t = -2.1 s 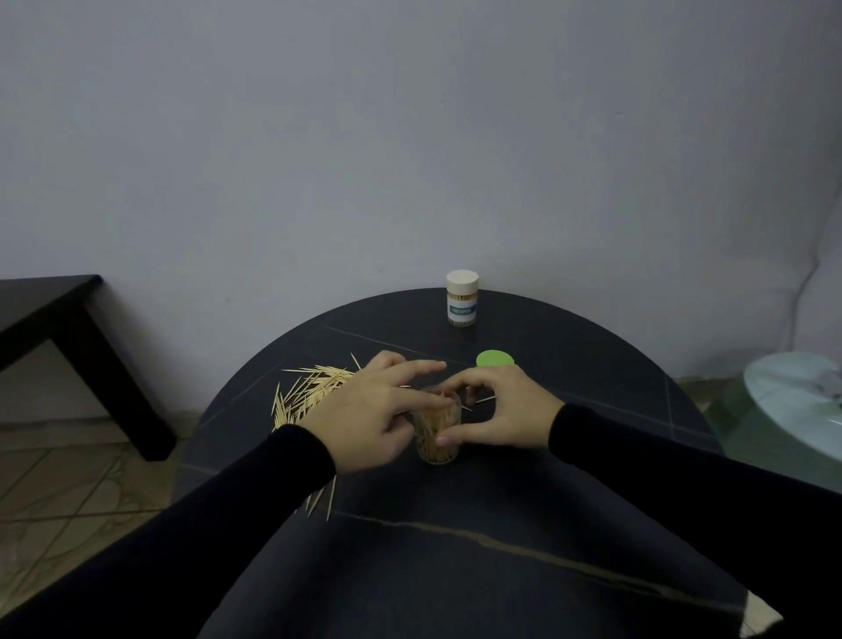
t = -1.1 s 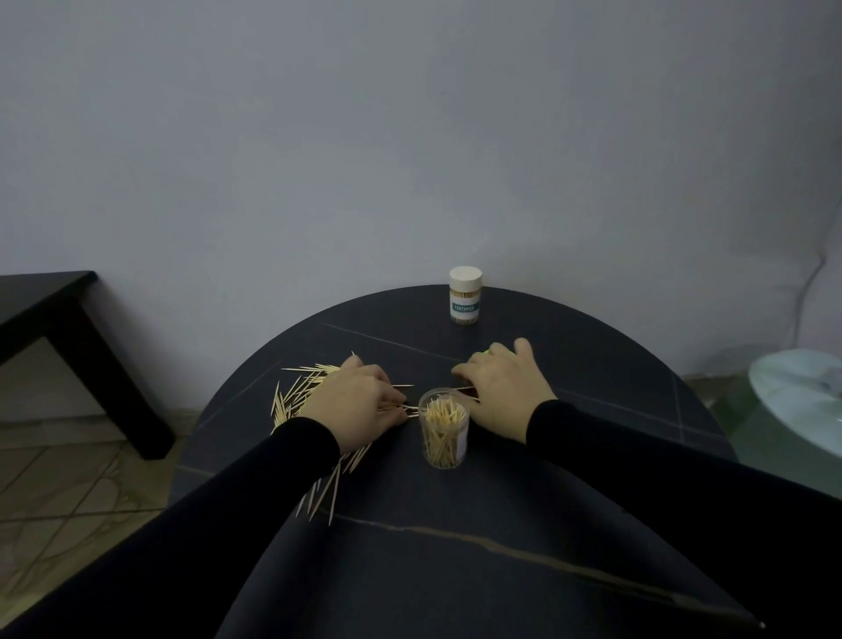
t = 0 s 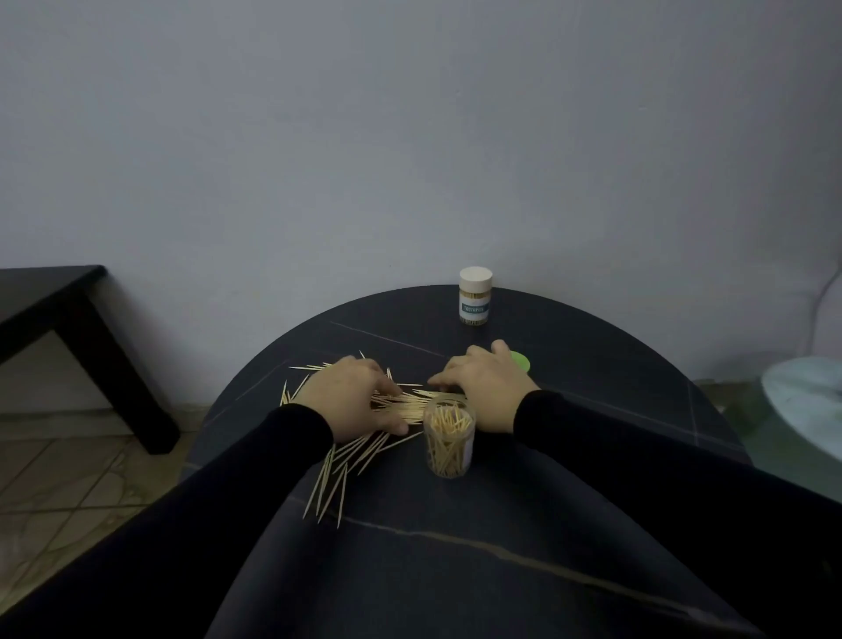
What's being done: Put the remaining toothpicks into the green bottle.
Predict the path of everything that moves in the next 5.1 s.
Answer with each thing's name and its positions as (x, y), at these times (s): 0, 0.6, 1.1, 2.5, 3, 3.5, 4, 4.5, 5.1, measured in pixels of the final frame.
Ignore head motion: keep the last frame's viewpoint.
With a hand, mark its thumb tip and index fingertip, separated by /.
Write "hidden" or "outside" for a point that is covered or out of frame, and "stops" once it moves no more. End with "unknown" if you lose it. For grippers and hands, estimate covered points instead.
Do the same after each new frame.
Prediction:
small bunch of toothpicks: hidden hidden (398, 394) (419, 351) (438, 411) hidden hidden hidden hidden
small bunch of toothpicks: hidden hidden (453, 389) (461, 354) (450, 413) hidden hidden hidden hidden
left hand: (410, 422)/(405, 387) (413, 400)/(413, 395) (402, 386)/(404, 382) (431, 360)/(435, 364) (442, 410)/(446, 397) (454, 434)/(472, 356) (491, 459)/(496, 398) (444, 425)/(453, 394) (451, 440)/(460, 404)
right hand: (437, 398)/(422, 373) (445, 389)/(447, 387) (459, 380)/(451, 377) (449, 370)/(446, 368) (451, 418)/(445, 394) (453, 447)/(440, 398) (456, 440)/(448, 409) (452, 445)/(439, 401) (453, 443)/(442, 404)

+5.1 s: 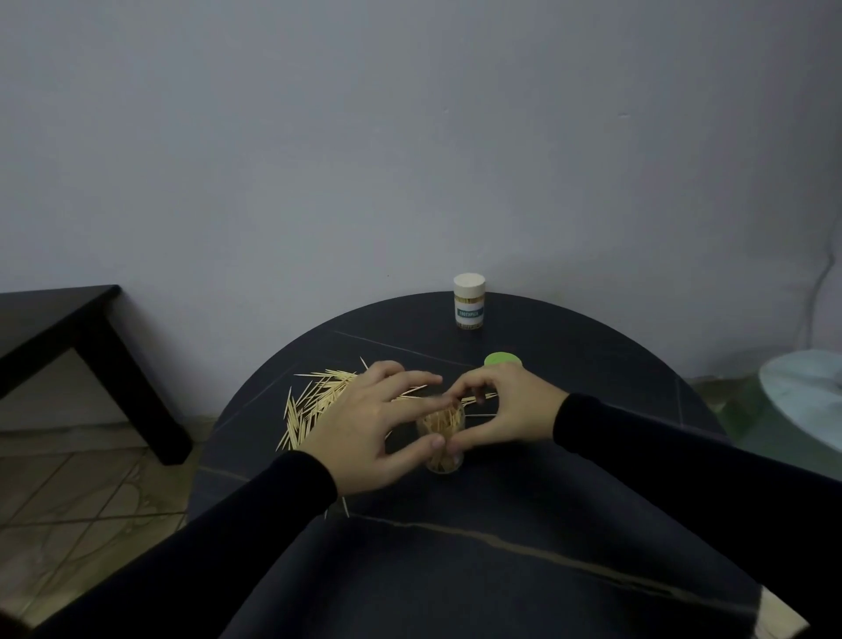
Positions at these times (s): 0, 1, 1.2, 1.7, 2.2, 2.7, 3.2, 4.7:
small bunch of toothpicks: hidden hidden hidden hidden hidden hidden (390, 399) (399, 368)
small bunch of toothpicks: hidden hidden hidden hidden hidden hidden (429, 389) (439, 355)
left hand: (442, 436)/(452, 402) (352, 453)/(363, 427) (362, 419)/(362, 407) (349, 368)/(352, 356) (370, 389)/(357, 373) (392, 411)/(379, 387) (392, 396)/(393, 382) (392, 365)/(394, 366)
right hand: (446, 439)/(436, 403) (438, 396)/(437, 395) (416, 397)/(420, 384) (394, 353)/(359, 344) (388, 368)/(375, 362) (393, 426)/(399, 385) (419, 399)/(417, 380) (437, 356)/(437, 359)

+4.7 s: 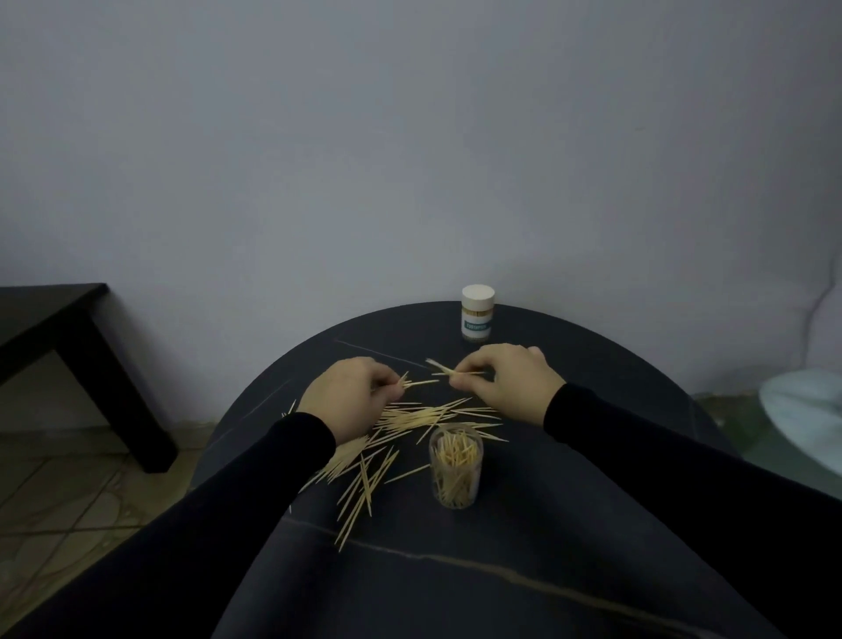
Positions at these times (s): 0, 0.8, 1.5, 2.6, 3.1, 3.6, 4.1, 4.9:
small bunch of toothpicks: (408, 383) (427, 358) (443, 399) (446, 427) hidden hidden hidden hidden
small bunch of toothpicks: (451, 372) (466, 379) (459, 418) hidden hidden hidden hidden hidden
left hand: (402, 381)/(402, 381) (426, 357)/(437, 350) (448, 402)/(463, 397) (450, 437)/(454, 431) (456, 448)/(482, 396) (480, 446)/(486, 436) (465, 419)/(467, 410) (471, 464)/(474, 407)
right hand: (449, 373)/(449, 375) (461, 388)/(446, 383) (457, 427)/(443, 412) (452, 469)/(445, 415) (451, 480)/(447, 436) (454, 466)/(450, 448) (443, 481)/(435, 426) (449, 470)/(439, 437)

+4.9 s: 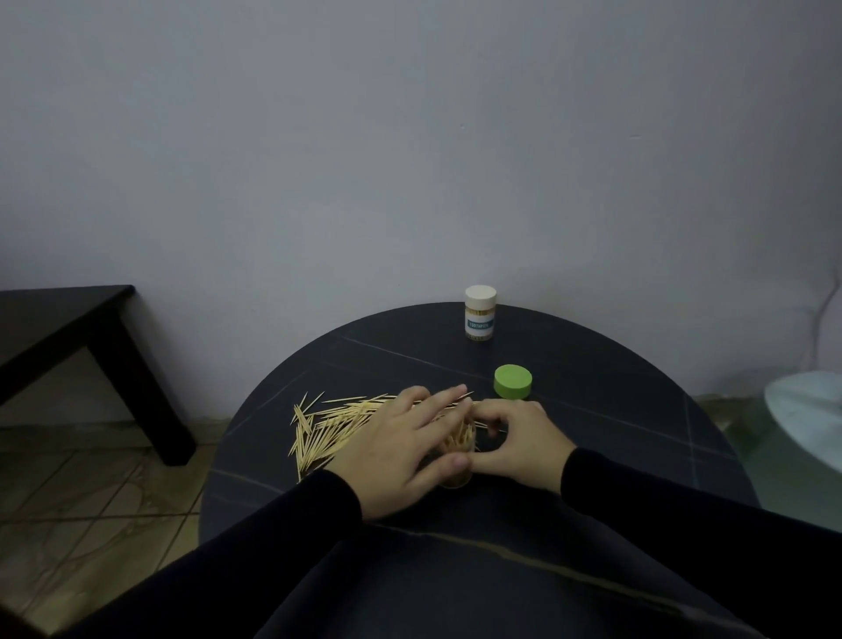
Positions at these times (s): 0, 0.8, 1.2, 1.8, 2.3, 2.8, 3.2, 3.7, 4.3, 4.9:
small bunch of toothpicks: hidden hidden hidden (427, 413) (426, 414) (427, 378) (410, 340) (440, 380) (442, 416) hidden
small bunch of toothpicks: hidden hidden hidden (467, 414) (469, 415) (468, 386) (473, 349) (458, 386) (455, 411) hidden
left hand: (467, 447)/(472, 397) (437, 406)/(444, 393) (423, 437)/(406, 383) (435, 407)/(435, 399) (442, 403)/(433, 398) (419, 378)/(425, 378) (410, 339)/(417, 330) (442, 389)/(452, 383) (446, 419)/(449, 405) (455, 410)/(465, 401)
right hand: (446, 453)/(439, 425) (450, 448)/(442, 409) (462, 423)/(463, 393) (463, 405)/(460, 402) (465, 407)/(460, 405) (477, 382)/(473, 382) (469, 352)/(460, 347) (449, 397)/(439, 390) (450, 420)/(444, 403) (461, 453)/(445, 420)

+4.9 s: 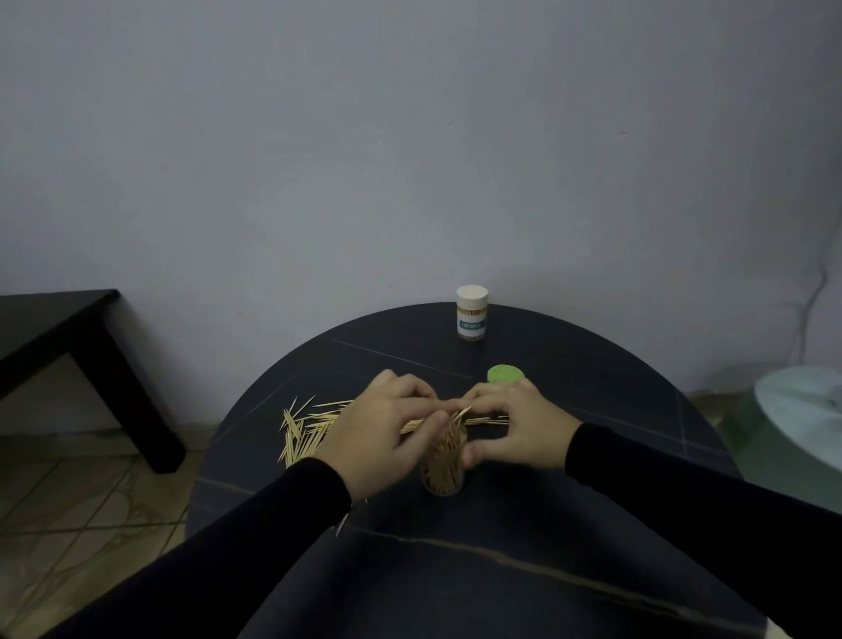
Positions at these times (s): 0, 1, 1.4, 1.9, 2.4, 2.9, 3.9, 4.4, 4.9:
small bunch of toothpicks: hidden hidden hidden hidden hidden (417, 421) (412, 408) (414, 408) (398, 370)
small bunch of toothpicks: hidden hidden hidden hidden hidden (443, 417) (456, 405) (464, 377) (448, 387)
left hand: (447, 413)/(457, 403) (440, 435)/(446, 424) (441, 454)/(452, 419) (406, 429)/(405, 383) (411, 432)/(408, 396) (422, 415)/(426, 413) (410, 401)/(411, 394) (417, 408)/(419, 412) (400, 356)/(410, 352)
right hand: (453, 457)/(437, 423) (443, 471)/(436, 444) (444, 468)/(435, 438) (478, 419)/(465, 389) (444, 404)/(442, 396) (436, 409)/(435, 410) (461, 400)/(455, 399) (457, 379)/(451, 379) (440, 397)/(437, 394)

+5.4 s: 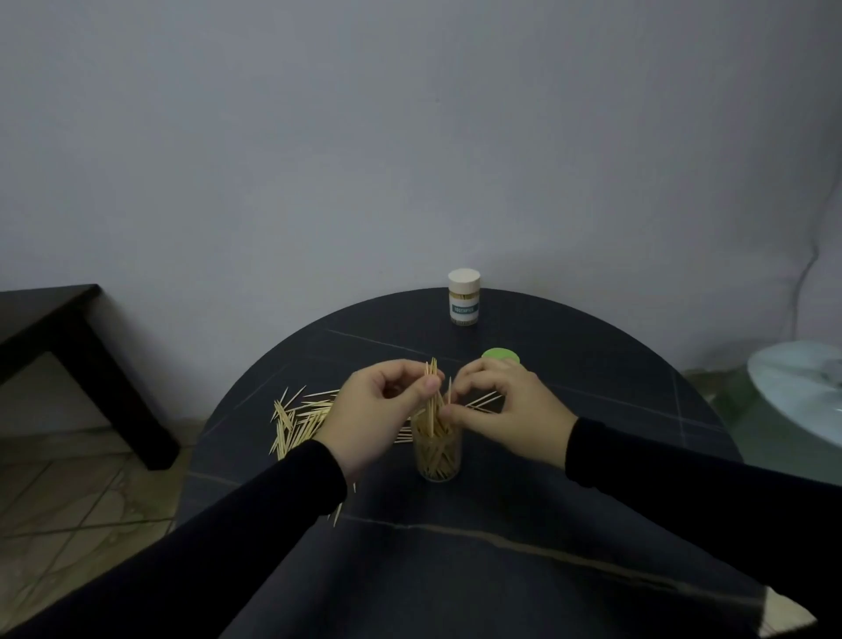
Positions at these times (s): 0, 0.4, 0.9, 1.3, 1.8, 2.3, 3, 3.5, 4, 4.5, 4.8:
small bunch of toothpicks: (433, 391) (429, 400) (427, 413) (429, 416) hidden hidden hidden hidden hidden hidden hidden
left hand: (434, 380)/(444, 375) (435, 389)/(440, 385) (439, 393)/(449, 382) (428, 395)/(434, 386) (413, 396)/(415, 384) (419, 407)/(423, 408) (430, 424)/(467, 416) (425, 412)/(433, 404) (449, 432)/(475, 412) (416, 451)/(444, 436) (425, 440)/(436, 424)
right hand: (442, 410)/(441, 408) (439, 406)/(436, 403) (441, 401)/(436, 395) (431, 456)/(423, 395) (430, 457)/(420, 396) (430, 458)/(422, 397) (429, 453)/(433, 422) (431, 457)/(423, 399) (435, 457)/(433, 366) (432, 457)/(434, 366) (436, 456)/(431, 375)

